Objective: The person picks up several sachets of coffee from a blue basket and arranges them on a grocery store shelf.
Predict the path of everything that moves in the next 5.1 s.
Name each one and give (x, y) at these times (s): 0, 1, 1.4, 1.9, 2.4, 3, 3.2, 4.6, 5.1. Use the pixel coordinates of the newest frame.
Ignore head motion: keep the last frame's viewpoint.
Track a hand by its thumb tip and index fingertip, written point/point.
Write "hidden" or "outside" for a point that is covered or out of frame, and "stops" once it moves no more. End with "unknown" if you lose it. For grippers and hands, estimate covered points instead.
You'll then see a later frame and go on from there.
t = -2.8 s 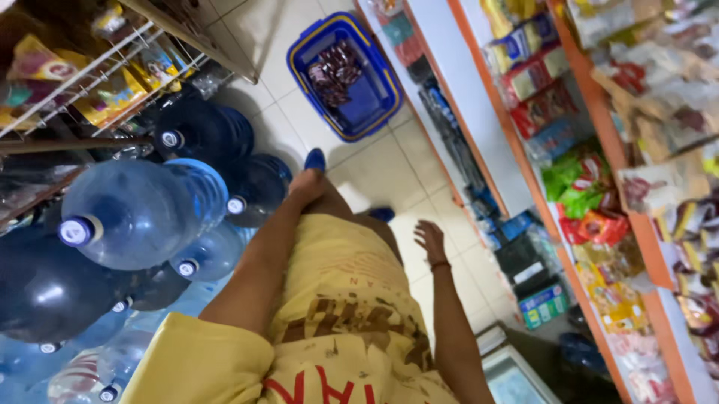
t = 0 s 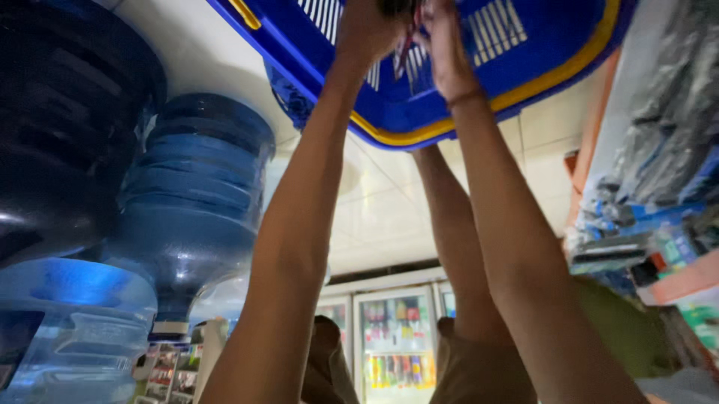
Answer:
strip of maroon ABC coffee sachets: (407, 25) outside hidden outside outside outside outside outside outside

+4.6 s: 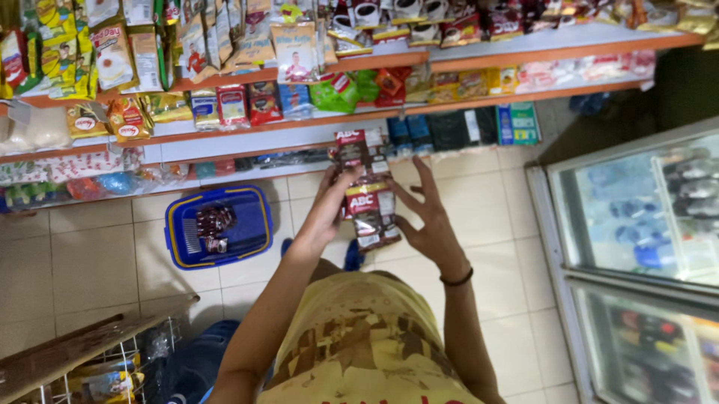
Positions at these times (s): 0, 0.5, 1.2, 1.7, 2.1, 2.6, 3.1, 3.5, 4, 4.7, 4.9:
strip of maroon ABC coffee sachets: (366, 186) (379, 194) (420, 185) (434, 192) (429, 191) (435, 194) (428, 195) (430, 195) (418, 198) (410, 201) (412, 202)
left hand: (364, 161)/(354, 157) (379, 166)/(371, 163) (408, 222)/(395, 159) (408, 229)/(411, 174) (412, 222)/(423, 189) (424, 246)/(436, 212) (429, 263)/(438, 220) (431, 269)/(434, 214) (434, 266)/(437, 205) (438, 262)/(439, 203) (439, 262)/(441, 205)
right hand: (394, 215)/(389, 182) (403, 231)/(396, 196) (451, 184)/(443, 192) (456, 199)/(441, 194) (453, 229)/(439, 222) (458, 216)/(442, 209) (459, 205)/(439, 208) (462, 198)/(442, 201) (449, 203)/(428, 212) (443, 195)/(422, 206) (441, 197)/(419, 208)

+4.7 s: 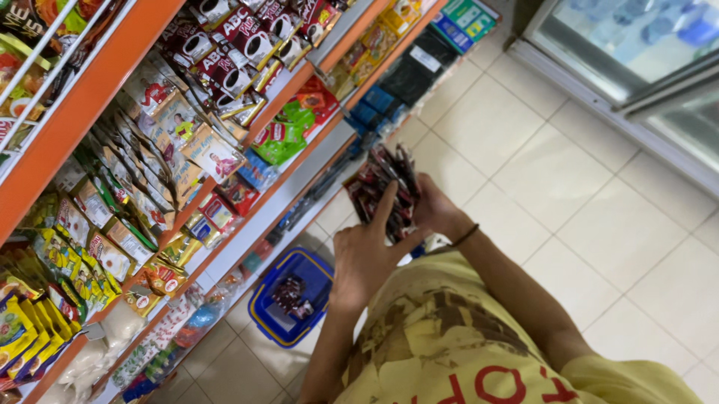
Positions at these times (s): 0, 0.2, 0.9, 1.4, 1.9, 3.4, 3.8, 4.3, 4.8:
strip of maroon ABC coffee sachets: (383, 190) (383, 191) (391, 189) (387, 179) (383, 171) (458, 128) (461, 159) (456, 163) (398, 163)
left hand: (427, 235)/(395, 182) (428, 234)/(399, 183) (377, 232)/(344, 173) (405, 261)/(359, 182) (408, 219)/(355, 165) (375, 229)/(371, 197) (403, 250)/(396, 200) (407, 255)/(394, 193) (385, 213)/(336, 139)
right hand: (406, 164)/(396, 187) (404, 168)/(393, 191) (408, 175)/(396, 170) (414, 158)/(386, 177) (421, 151)/(393, 163) (519, 103)/(498, 92) (520, 133)/(490, 123) (506, 140)/(481, 130) (429, 156)/(423, 141)

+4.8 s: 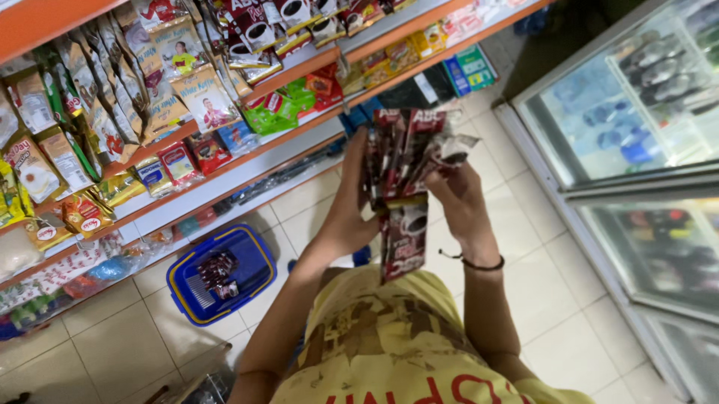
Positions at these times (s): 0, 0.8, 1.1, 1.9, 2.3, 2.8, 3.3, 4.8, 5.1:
strip of maroon ABC coffee sachets: (407, 174) (403, 162) (402, 155) (381, 170) (406, 175) (422, 191) (457, 185) (380, 205) (371, 214)
left hand: (382, 217)/(365, 130) (394, 201)/(370, 126) (377, 189)/(361, 127) (355, 166)/(333, 105) (381, 181)/(371, 127) (398, 191)/(377, 123) (371, 194)/(363, 149) (374, 209)/(390, 188) (378, 214)/(379, 208)
right hand: (432, 178)/(431, 162) (424, 175)/(429, 144) (429, 176)/(446, 144) (454, 195)/(468, 182) (432, 156)/(430, 136) (435, 175)/(437, 175) (463, 163)/(463, 157) (409, 201)/(422, 137) (373, 226)/(379, 198)

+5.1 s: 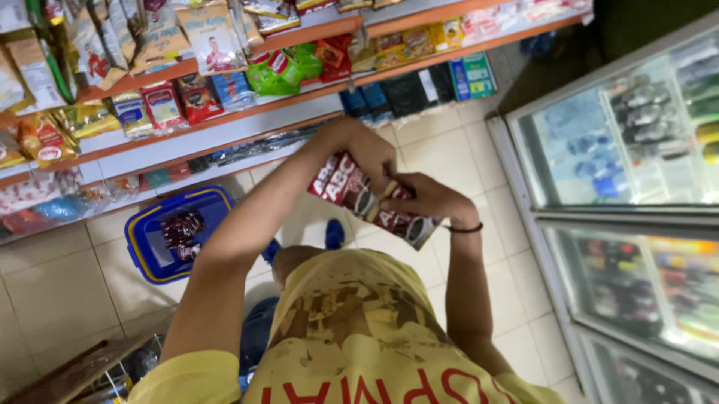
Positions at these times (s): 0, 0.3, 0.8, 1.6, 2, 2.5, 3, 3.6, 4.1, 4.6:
strip of maroon ABC coffee sachets: (371, 198) (375, 177) (374, 145) (365, 5) outside outside outside outside outside outside
left hand: (378, 198)/(378, 193) (335, 104)/(356, 112) (360, 138)/(341, 112) (350, 4)/outside outside outside outside (283, 2)/outside outside outside
right hand: (373, 209)/(380, 183) (382, 187)/(397, 161) (384, 154)/(397, 123) (386, 6)/outside outside outside outside outside outside outside

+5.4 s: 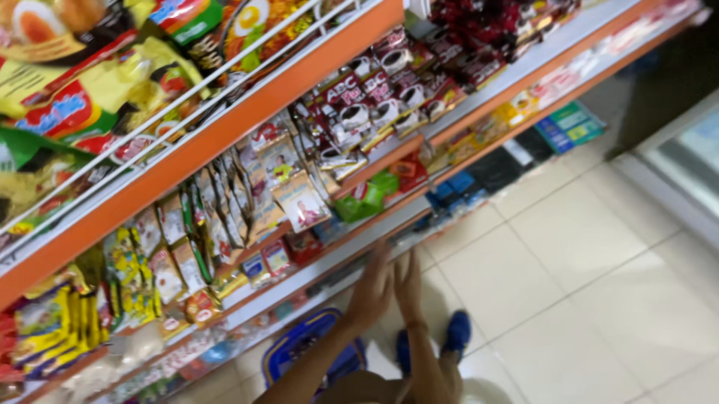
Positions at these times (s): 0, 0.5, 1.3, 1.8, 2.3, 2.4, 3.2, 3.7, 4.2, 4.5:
strip of maroon ABC coffee sachets: (308, 362) (308, 362) (308, 362) (308, 362) (308, 362) (308, 362) (322, 371) (331, 376) (332, 369) (333, 364)
left hand: (388, 272)/(389, 246) (328, 374)/(329, 357) outside outside outside outside (353, 361)/(346, 358) (339, 359)/(335, 357) unknown
right hand: (391, 261)/(408, 237) (537, 357)/(528, 354) (453, 311)/(452, 309) (436, 378)/(437, 371) (394, 386)/(396, 379) (390, 375)/(390, 373) (356, 352)/(346, 350) (352, 350)/(351, 346) (340, 359)/(345, 357) (349, 349)/(351, 345)

